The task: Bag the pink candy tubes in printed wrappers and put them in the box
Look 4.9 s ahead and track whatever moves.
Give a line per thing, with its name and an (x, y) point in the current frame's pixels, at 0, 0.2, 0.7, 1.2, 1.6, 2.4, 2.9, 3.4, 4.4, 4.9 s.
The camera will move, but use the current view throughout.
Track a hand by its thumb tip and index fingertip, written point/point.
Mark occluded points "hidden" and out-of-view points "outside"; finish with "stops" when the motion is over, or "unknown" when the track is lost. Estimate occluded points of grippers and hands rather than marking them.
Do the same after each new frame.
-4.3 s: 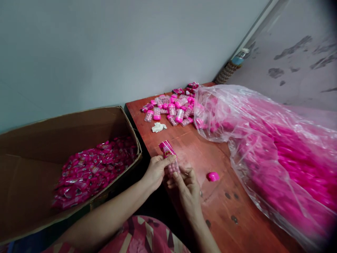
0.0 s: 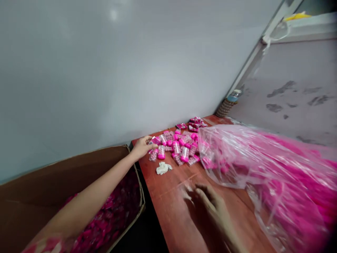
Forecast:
stack of pink printed wrappers: (155, 141) (178, 189) (210, 216) (191, 237) (191, 226) (188, 220) (185, 221) (183, 220) stops
pink printed wrapper: hidden hidden hidden hidden hidden hidden hidden hidden (177, 206) (169, 203)
left hand: (158, 146)/(155, 141) (182, 193)/(180, 182) outside (193, 234)/(189, 223) (185, 223)/(182, 220) (190, 213)/(189, 209) (164, 176)/(164, 167) (186, 221)/(188, 205) (180, 212)/(179, 222) (172, 206)/(169, 215)
right hand: (199, 188)/(195, 188) (190, 189)/(186, 184) (218, 199)/(219, 204) (198, 216)/(199, 220) (197, 228)/(199, 222) (202, 226)/(200, 206) (189, 214)/(191, 210) (207, 220)/(206, 216) (183, 208)/(185, 200) (189, 155)/(181, 152)

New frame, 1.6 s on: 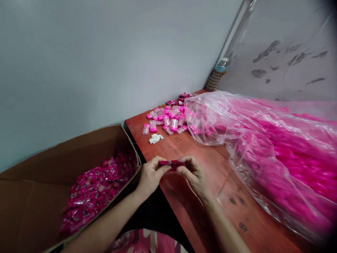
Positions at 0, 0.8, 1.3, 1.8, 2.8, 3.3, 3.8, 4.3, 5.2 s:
pink printed wrapper: hidden hidden hidden hidden (166, 159) (159, 159) (149, 159) (152, 160) (158, 157)
pink-capped candy tube: hidden hidden hidden hidden hidden hidden (174, 129) (165, 173) (165, 174)
left hand: (170, 166)/(168, 165) (174, 160)/(175, 160) (155, 142)/(156, 136) (173, 169)/(175, 159) (167, 161)/(167, 169) (161, 159)/(160, 167) (150, 158)/(152, 163) (153, 158)/(154, 161) (159, 160)/(161, 167)
right hand: (178, 166)/(180, 163) (185, 168)/(183, 156) (176, 166)/(179, 163) (189, 166)/(190, 165) (170, 159)/(172, 155) (177, 124)/(170, 123) (174, 133)/(175, 132) (162, 180)/(163, 186) (163, 178)/(162, 182)

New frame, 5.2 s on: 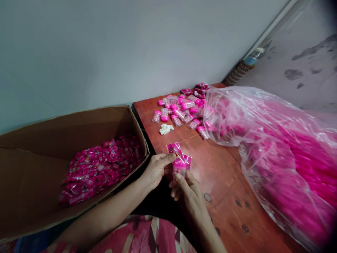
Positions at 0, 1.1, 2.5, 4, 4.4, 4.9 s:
pink printed wrapper: (175, 151) (173, 159) hidden hidden hidden hidden
pink printed wrapper: hidden hidden (185, 161) (182, 149) (184, 149) (185, 153)
left hand: (176, 155)/(176, 162) (181, 171)/(182, 179) (188, 160)/(186, 167) (184, 151)/(183, 155) (192, 157)/(188, 163) (194, 160)/(191, 165)
right hand: (177, 174)/(174, 177) (180, 173)/(183, 171) (194, 154)/(192, 154) (186, 172)/(181, 175) (187, 171)/(181, 176) (188, 171)/(183, 176)

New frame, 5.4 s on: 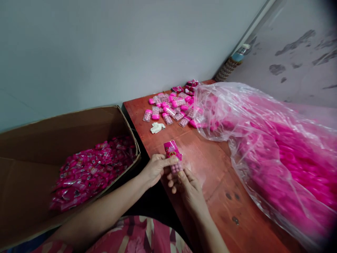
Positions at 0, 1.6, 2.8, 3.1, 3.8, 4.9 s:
pink printed wrapper: hidden (170, 155) (156, 143) (165, 144) (174, 147) (165, 145)
pink-capped candy tube: hidden hidden (169, 158) (173, 161) (176, 162) (170, 160)
right hand: (179, 171)/(174, 171) (177, 150)/(179, 147) (168, 161)/(167, 167) (173, 164)/(171, 171) (177, 163)/(173, 169) unknown

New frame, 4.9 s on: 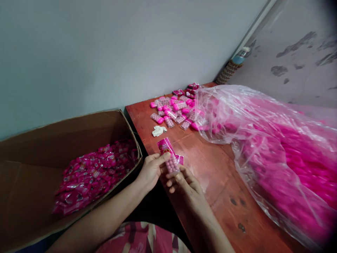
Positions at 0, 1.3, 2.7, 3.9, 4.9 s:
pink printed wrapper: hidden (181, 159) (166, 156) (170, 148) (169, 148)
pink-capped candy tube: hidden hidden (192, 147) (175, 166) (174, 164)
left hand: (172, 156)/(172, 163) (179, 167)/(180, 156) (169, 155)/(166, 158) (169, 148)/(170, 151) (175, 156)/(175, 162)

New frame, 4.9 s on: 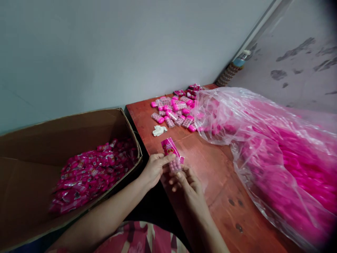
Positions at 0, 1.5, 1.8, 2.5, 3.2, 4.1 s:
pink printed wrapper: hidden (180, 161) (168, 159) (155, 144) (170, 148) (174, 148)
pink-capped candy tube: hidden hidden hidden (178, 146) (175, 164) (177, 165)
left hand: (176, 156)/(176, 162) (180, 166)/(177, 154) (170, 156)/(168, 163) (154, 141)/(154, 143) (170, 147)/(170, 152) (180, 156)/(178, 163)
right hand: (178, 171)/(177, 167) (185, 159)/(187, 155) (174, 134)/(174, 138) (177, 149)/(175, 157) (173, 167)/(170, 174) (177, 165)/(172, 173)

